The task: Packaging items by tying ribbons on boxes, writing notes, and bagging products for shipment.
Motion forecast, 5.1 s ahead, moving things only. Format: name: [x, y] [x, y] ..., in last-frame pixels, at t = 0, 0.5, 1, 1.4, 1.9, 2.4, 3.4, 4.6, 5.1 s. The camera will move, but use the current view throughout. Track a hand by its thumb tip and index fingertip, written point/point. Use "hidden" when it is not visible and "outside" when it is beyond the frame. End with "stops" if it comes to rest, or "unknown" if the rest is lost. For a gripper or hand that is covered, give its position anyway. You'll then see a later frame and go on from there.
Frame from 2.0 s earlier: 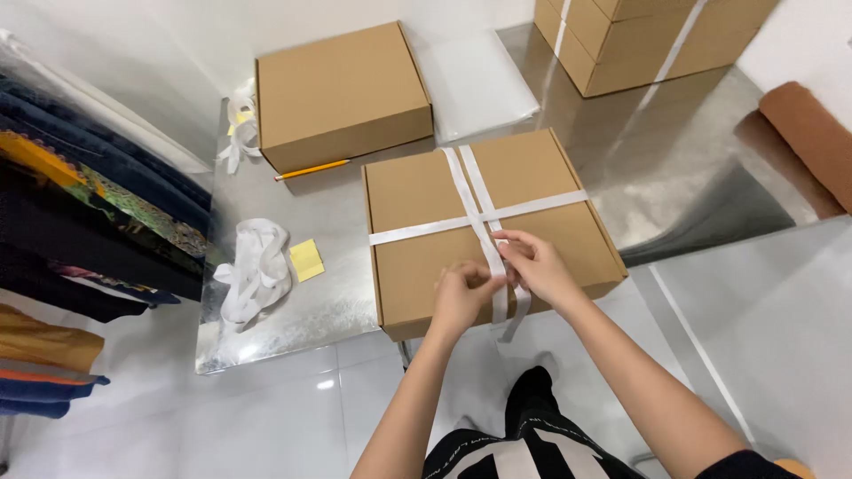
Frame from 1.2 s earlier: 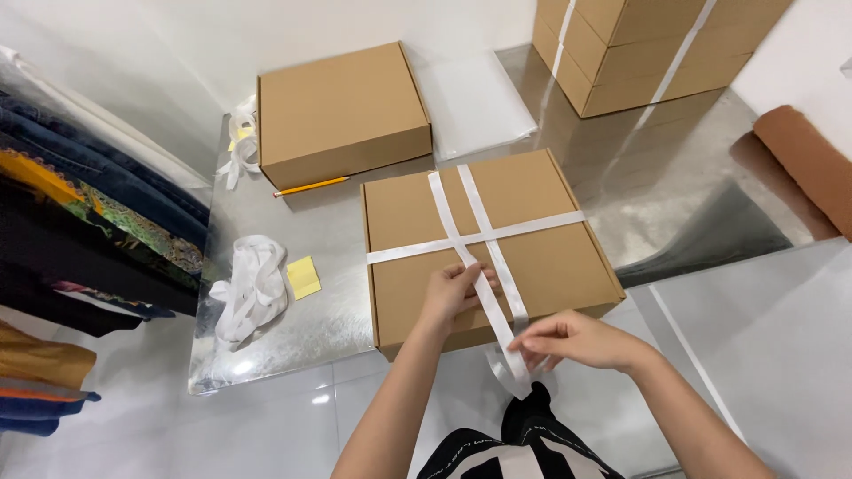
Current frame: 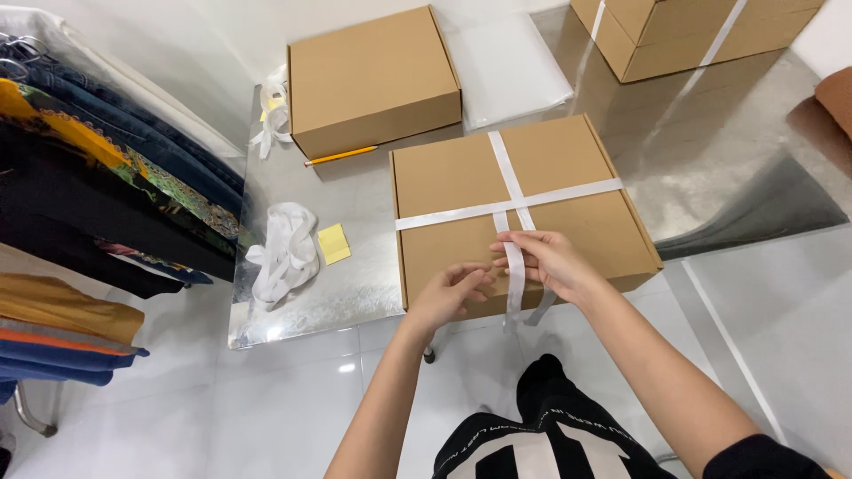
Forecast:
white ribbon tied around box: [511, 232] [507, 210] [504, 204] [500, 203] [505, 206] [502, 212] [503, 221] [504, 219] [495, 217]
left hand: [481, 271]/[487, 268] [486, 203]/[469, 175] [490, 147]/[477, 145] [483, 138]/[478, 146] [499, 152]/[484, 158] [523, 231]/[505, 229] [511, 230]/[510, 244] [520, 243]/[512, 247] [514, 253]/[506, 244]
right hand: [511, 234]/[497, 236] [504, 215]/[492, 220] [496, 190]/[497, 192] [486, 115]/[484, 104] [478, 145]/[485, 148] [478, 147]/[483, 150] [478, 144]/[480, 142] [501, 160]/[504, 138] [532, 221]/[528, 216]

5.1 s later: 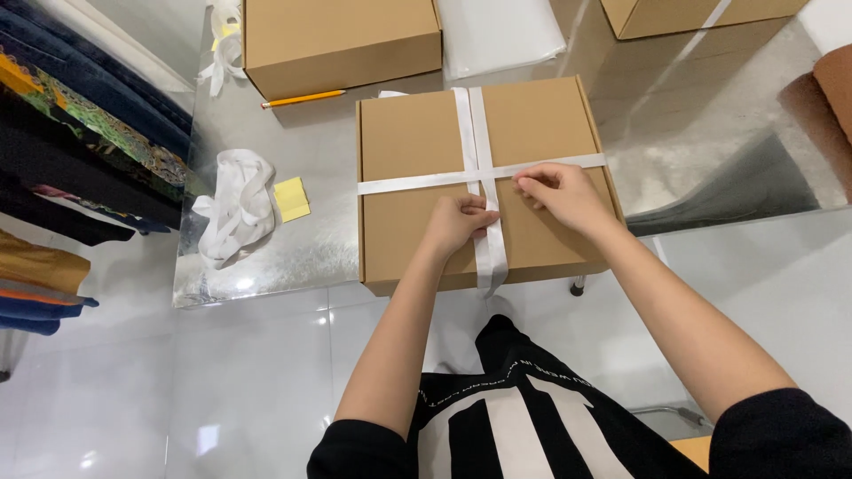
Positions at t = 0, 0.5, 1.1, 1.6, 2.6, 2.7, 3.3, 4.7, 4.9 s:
left hand: [497, 218]/[489, 207] [504, 176]/[496, 197] [500, 188]/[499, 200] [497, 197]/[499, 208] [468, 178]/[480, 160] [466, 185]/[483, 160] [463, 197]/[484, 178] [463, 192]/[489, 189] [477, 173]/[484, 155]
right hand: [520, 184]/[515, 178] [505, 123]/[503, 118] [453, 80]/[463, 87] [469, 74]/[479, 81] [595, 93]/[602, 97] [602, 116]/[608, 120] [659, 203]/[659, 192] [538, 192]/[533, 201] [543, 191]/[539, 203]

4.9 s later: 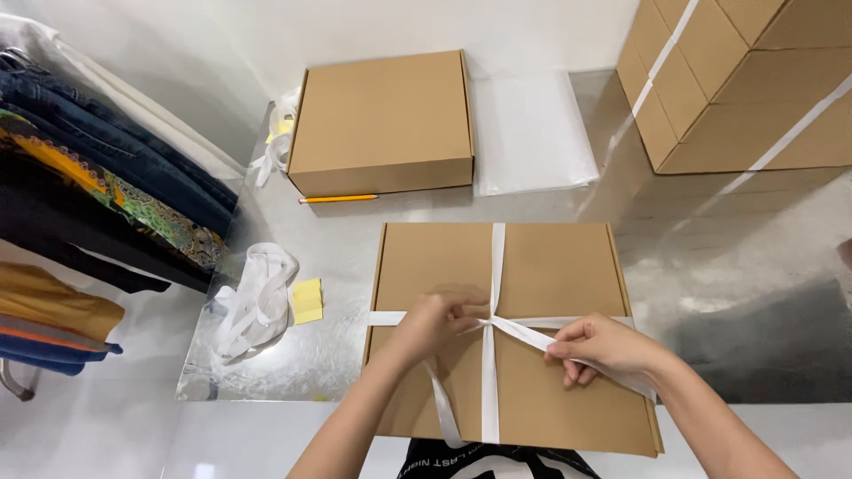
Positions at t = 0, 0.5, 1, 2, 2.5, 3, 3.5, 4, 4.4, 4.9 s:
left hand: [479, 321]/[490, 301] [458, 324]/[451, 335] [496, 255]/[500, 265] [507, 312]/[517, 304] [516, 314]/[525, 300] [510, 300]/[514, 310] [510, 305]/[515, 295] [514, 316]/[519, 315] [491, 314]/[511, 305] [505, 315]/[511, 304]
right hand: [549, 351]/[544, 361] [574, 328]/[574, 341] [547, 260]/[539, 272] [507, 312]/[497, 307] [507, 316]/[489, 305] [508, 314]/[516, 308] [519, 312]/[533, 301] [529, 292]/[532, 284] [522, 298]/[505, 299] [517, 301]/[508, 317]

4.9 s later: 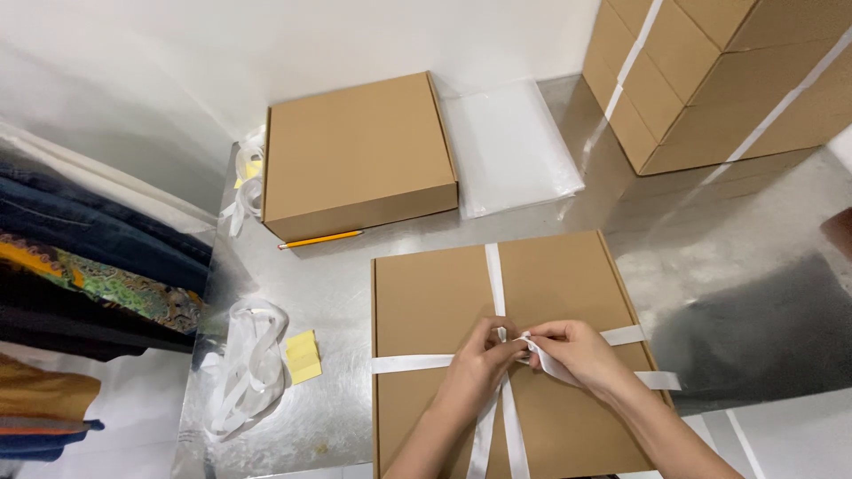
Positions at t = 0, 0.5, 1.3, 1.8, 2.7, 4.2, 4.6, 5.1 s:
white ribbon tied around box: [511, 349] [501, 345] [505, 354] [491, 347] [509, 350] [506, 347] stops
left hand: [521, 355]/[527, 345] [492, 336]/[495, 341] [494, 407]/[489, 409] [562, 333]/[556, 317] [500, 418]/[493, 415] [503, 332]/[497, 345] [479, 314]/[479, 317] [455, 346]/[447, 340]
right hand: [527, 333]/[520, 352] [551, 326]/[543, 320] [558, 310]/[553, 321] [468, 314]/[460, 320] [523, 385]/[513, 372] [587, 390]/[587, 386] [590, 432]/[564, 382] [558, 314]/[553, 296]

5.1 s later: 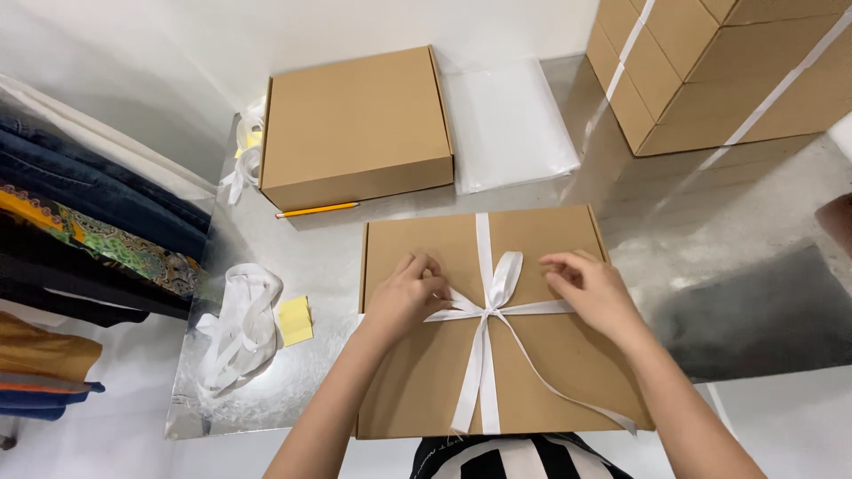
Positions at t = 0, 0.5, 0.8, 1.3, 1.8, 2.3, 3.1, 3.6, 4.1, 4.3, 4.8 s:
white ribbon tied around box: [489, 311] [490, 311] [491, 309] [488, 310] [487, 310] [484, 309] [486, 310] [488, 287] stops
cardboard box with ribbon: [493, 314] [493, 314] [493, 314] [493, 314] [493, 314] [493, 314] [493, 314] [490, 315] [490, 303] [488, 291] [468, 284]
left hand: [445, 308]/[438, 302] [473, 298]/[464, 306] [461, 290]/[453, 301] [454, 302]/[448, 309] [444, 295]/[441, 295] [439, 305]/[436, 301] [461, 309]/[451, 300] [390, 317]/[387, 304] [366, 316]/[377, 321] [350, 308]/[361, 309] [276, 347]/[282, 334]
right hand: [547, 279]/[543, 262] [526, 266]/[526, 262] [548, 274]/[548, 271] [550, 271]/[550, 271] [550, 271]/[550, 271] [565, 295]/[566, 294] [551, 308]/[554, 285] [587, 283]/[588, 265] [570, 259]/[593, 227] [549, 242]/[566, 208] [333, 227]/[328, 206]

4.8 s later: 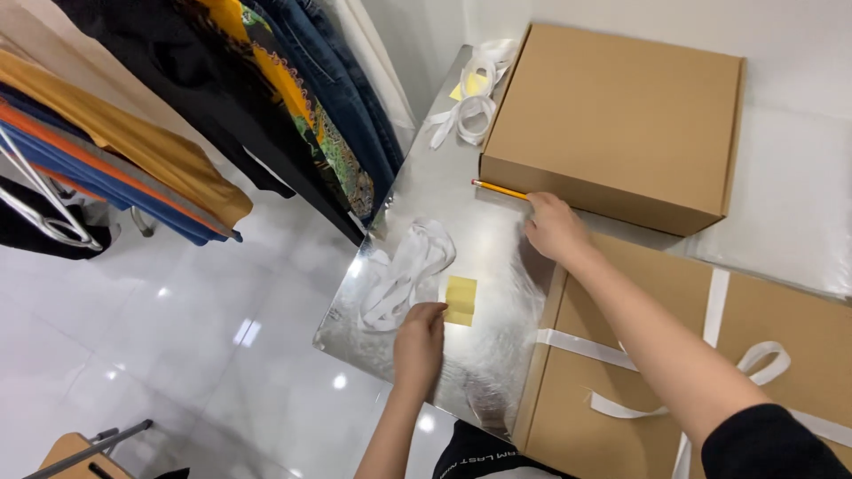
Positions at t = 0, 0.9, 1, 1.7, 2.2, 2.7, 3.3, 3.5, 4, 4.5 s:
yellow pencil: [509, 192] [486, 232] [473, 258] [466, 274] [468, 277] [470, 272] [462, 281] [461, 279] [463, 275] [491, 257]
left hand: [438, 320]/[445, 308] [455, 311]/[450, 308] [454, 307]/[449, 304] [443, 298]/[444, 294] [448, 315]/[447, 310] [448, 319]/[445, 317] [451, 309]/[444, 305] [447, 311]/[443, 307] [438, 297]/[436, 295] [449, 300]/[444, 296]
right hand: [529, 222]/[530, 195] [496, 252]/[494, 255] [473, 278]/[477, 279] [467, 308]/[474, 303] [471, 313]/[479, 300] [469, 296]/[471, 288] [464, 316]/[473, 285] [463, 315]/[477, 285] [461, 308]/[478, 285] [474, 281]/[477, 268]

